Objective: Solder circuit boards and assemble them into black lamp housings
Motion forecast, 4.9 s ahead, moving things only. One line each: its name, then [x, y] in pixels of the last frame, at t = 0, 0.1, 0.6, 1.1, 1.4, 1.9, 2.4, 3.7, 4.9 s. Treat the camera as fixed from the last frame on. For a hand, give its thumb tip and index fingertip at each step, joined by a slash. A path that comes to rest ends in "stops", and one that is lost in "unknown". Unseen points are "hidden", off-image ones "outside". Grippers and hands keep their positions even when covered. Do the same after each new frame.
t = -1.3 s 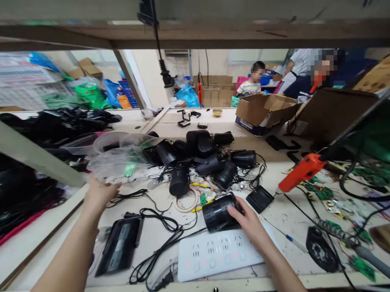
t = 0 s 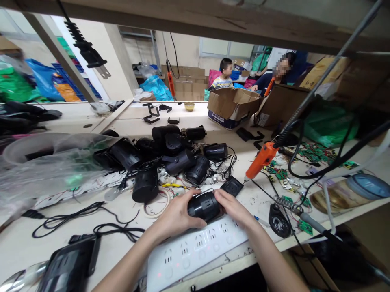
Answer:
black lamp housing with power cord: [204, 206] [205, 206] [203, 207] [201, 207] [201, 209] [200, 210] [203, 208] [203, 207] [196, 211]
orange electric screwdriver: [261, 161] [261, 161] [261, 161] [264, 162] [270, 177] [263, 185] [240, 192] [242, 188] [191, 177]
left hand: [204, 223]/[202, 193] [204, 223]/[202, 194] [201, 222]/[201, 194] [200, 222]/[198, 193] [198, 222]/[197, 198] [197, 224]/[196, 198] [206, 222]/[199, 200] [204, 223]/[197, 200] [206, 223]/[195, 198]
right hand: [214, 191]/[211, 199] [214, 191]/[210, 199] [258, 184]/[262, 179] [248, 165]/[260, 155] [260, 178]/[261, 164] [285, 189]/[252, 167] [274, 200]/[222, 183] [272, 190]/[218, 181] [212, 182]/[178, 182]

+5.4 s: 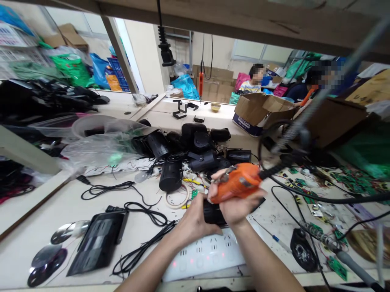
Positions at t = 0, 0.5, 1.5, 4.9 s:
black lamp housing with power cord: [213, 213] [210, 210] [188, 168] hidden
orange electric screwdriver: [238, 182] [236, 211] [295, 185] [295, 177]
left hand: [220, 230]/[210, 200] [217, 223]/[213, 204] [181, 179]/[175, 168] [163, 178]/[153, 168]
right hand: [272, 193]/[216, 181] [265, 231]/[217, 217] [303, 195]/[304, 183] unknown

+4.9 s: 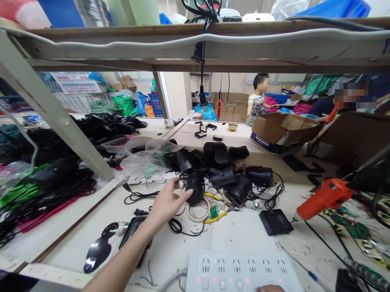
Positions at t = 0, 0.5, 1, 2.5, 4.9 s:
black lamp housing cover: [224, 177] [228, 176] [240, 180] [225, 197] [236, 213]
left hand: [189, 190]/[180, 180] [226, 188]/[229, 169] [243, 185]/[231, 169] [228, 189]/[215, 183] unknown

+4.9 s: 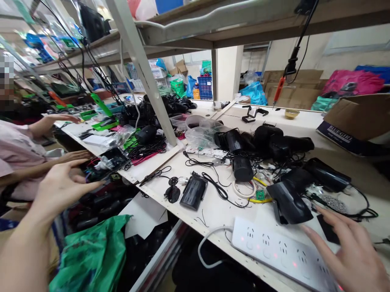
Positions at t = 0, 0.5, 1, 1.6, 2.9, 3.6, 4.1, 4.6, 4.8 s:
open lamp housing with circuit board: hidden hidden [135, 158] [314, 75] [311, 250] [317, 246] [323, 237] [306, 225] [304, 225]
right hand: [312, 227]/[316, 207] [304, 233]/[307, 211] [283, 230]/[282, 209] [321, 261]/[320, 240] [321, 279]/[319, 232] [319, 267]/[321, 225] [320, 257]/[324, 219] [306, 243]/[301, 206] [305, 242]/[300, 207]

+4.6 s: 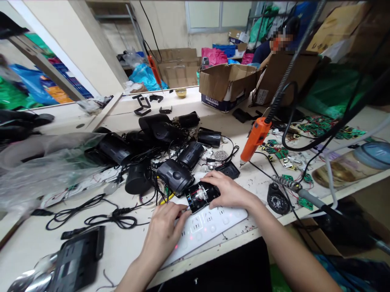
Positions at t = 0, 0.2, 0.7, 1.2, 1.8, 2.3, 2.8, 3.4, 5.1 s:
left hand: [188, 212]/[188, 211] [186, 208]/[187, 211] [184, 204]/[184, 213] [183, 199]/[184, 209] [190, 216]/[190, 221] [187, 213]/[184, 218] [191, 218]/[189, 223] [192, 214]/[191, 219] [208, 205]/[204, 205]
right hand: [209, 207]/[197, 181] [209, 207]/[197, 182] [209, 203]/[194, 181] [208, 202]/[199, 177] [199, 203]/[199, 200] [201, 204]/[204, 207] [195, 206]/[199, 201] [199, 213]/[200, 206] unknown

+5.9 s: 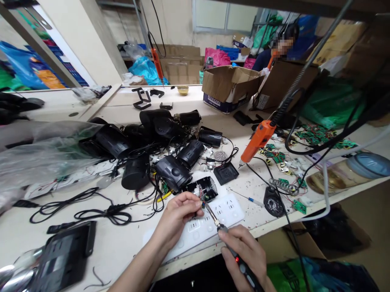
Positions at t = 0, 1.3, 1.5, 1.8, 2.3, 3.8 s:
soldering iron: [236, 258] [238, 262] [238, 262] [239, 263] [244, 237] [247, 233]
left hand: [204, 202]/[199, 203] [206, 203]/[199, 203] [206, 203]/[200, 204] [206, 202]/[200, 203] [211, 210]/[206, 207] [220, 206]/[219, 205]
right hand: [228, 249]/[221, 235] [229, 250]/[221, 238] [230, 249]/[221, 238] [229, 251]/[221, 238] [227, 215]/[219, 203] [229, 208]/[222, 202]

